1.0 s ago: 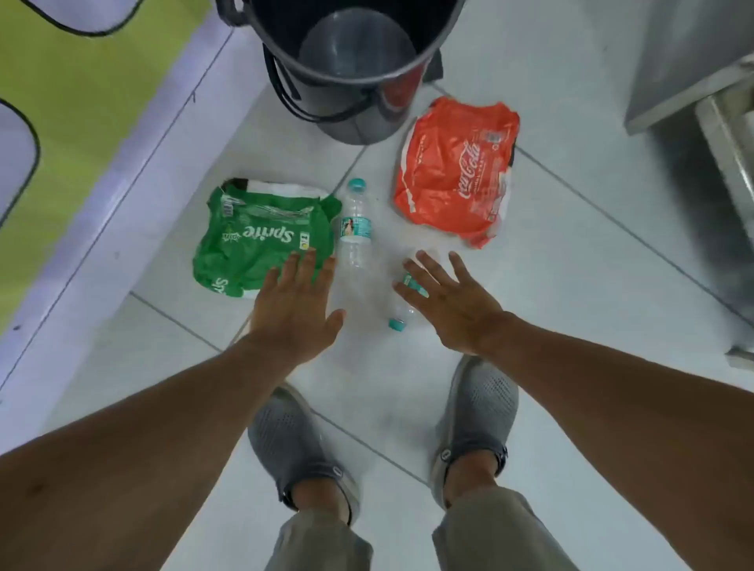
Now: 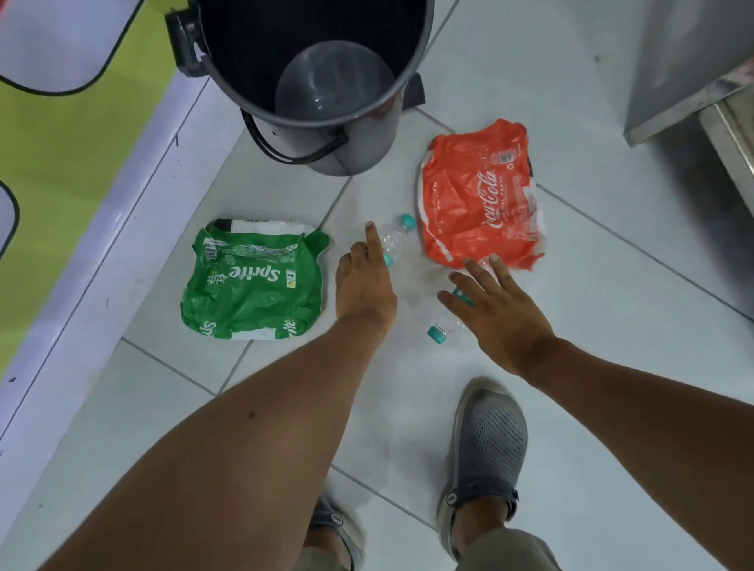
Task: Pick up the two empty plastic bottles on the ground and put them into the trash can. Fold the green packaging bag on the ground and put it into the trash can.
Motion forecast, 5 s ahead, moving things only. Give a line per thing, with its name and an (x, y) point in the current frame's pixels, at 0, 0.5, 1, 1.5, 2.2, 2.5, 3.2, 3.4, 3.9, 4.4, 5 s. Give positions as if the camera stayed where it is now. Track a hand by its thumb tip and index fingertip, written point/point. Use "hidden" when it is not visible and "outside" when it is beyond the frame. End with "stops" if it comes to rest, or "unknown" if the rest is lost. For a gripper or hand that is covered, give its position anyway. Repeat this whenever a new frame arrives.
clear plastic bottle with teal cap: (385, 253) (372, 289) (209, 116) (198, 176) (342, 86) (347, 88) (304, 82) (304, 82) (304, 82) (304, 82) hidden
clear plastic bottle with teal cap: (462, 301) (472, 294) (373, 92) (330, 79) hidden hidden (333, 102) (333, 102) (333, 102) (333, 102) hidden
green Sprite packaging bag: (253, 279) (253, 279) (253, 279) (253, 279) (253, 279) (253, 279) (253, 279) (253, 279) (254, 282) (267, 291) (269, 140)
left hand: (378, 291)/(364, 224) (357, 317)/(358, 256) (172, 144)/(134, 26) (161, 197)/(123, 100) (325, 94)/outside (329, 85)/outside (249, 316)/(229, 249) (242, 297)/(210, 243) (246, 287)/(222, 244) (249, 304)/(222, 249) (131, 110)/(79, 12)
right hand: (476, 315)/(450, 289) (499, 311)/(462, 279) (430, 55)/(357, 3) (361, 72)/outside (489, 200)/(479, 93) (492, 185)/(471, 95) (360, 307)/(346, 243) (300, 311)/(297, 249) (287, 291)/(285, 253) (290, 277)/(285, 256) (368, 90)/outside

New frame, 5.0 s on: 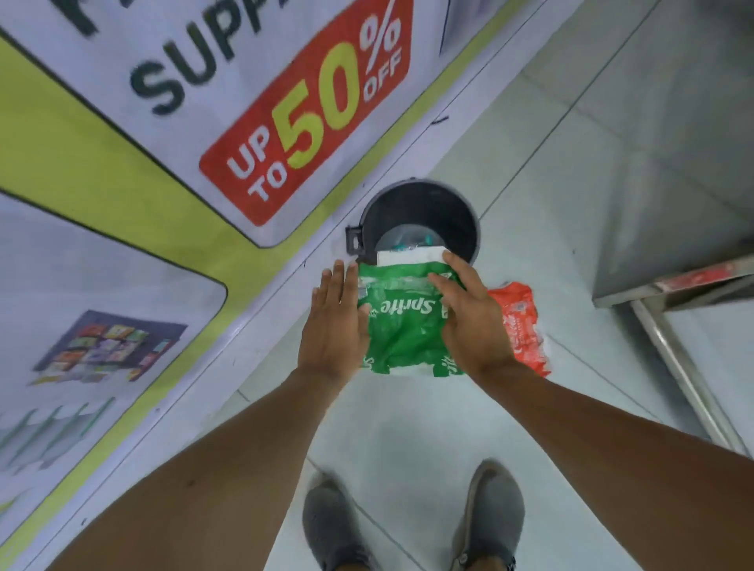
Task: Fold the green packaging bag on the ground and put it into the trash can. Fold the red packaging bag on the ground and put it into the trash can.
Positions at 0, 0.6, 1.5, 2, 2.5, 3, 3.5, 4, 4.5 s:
green Sprite packaging bag: (404, 312) (417, 253) (412, 257) (382, 243) (382, 243) (382, 243) (382, 243) hidden hidden
red Coca-Cola packaging bag: (516, 330) (516, 330) (516, 330) (516, 330) (506, 331) (512, 341) (479, 245) (411, 233) (402, 238)
left hand: (361, 302)/(349, 264) (416, 257)/(408, 231) (402, 263)/(402, 239) (496, 346)/(500, 317) (497, 331)/(497, 295) (489, 359)/(491, 314) (436, 257)/(451, 218) (396, 260)/(390, 231) (397, 255)/(394, 229)
right hand: (459, 313)/(436, 274) (437, 265)/(440, 243) (448, 272)/(449, 249) (525, 372)/(532, 332) (503, 374)/(506, 337) (533, 372)/(517, 354) (528, 276)/(494, 248) (429, 270)/(426, 240) (429, 257)/(428, 227)

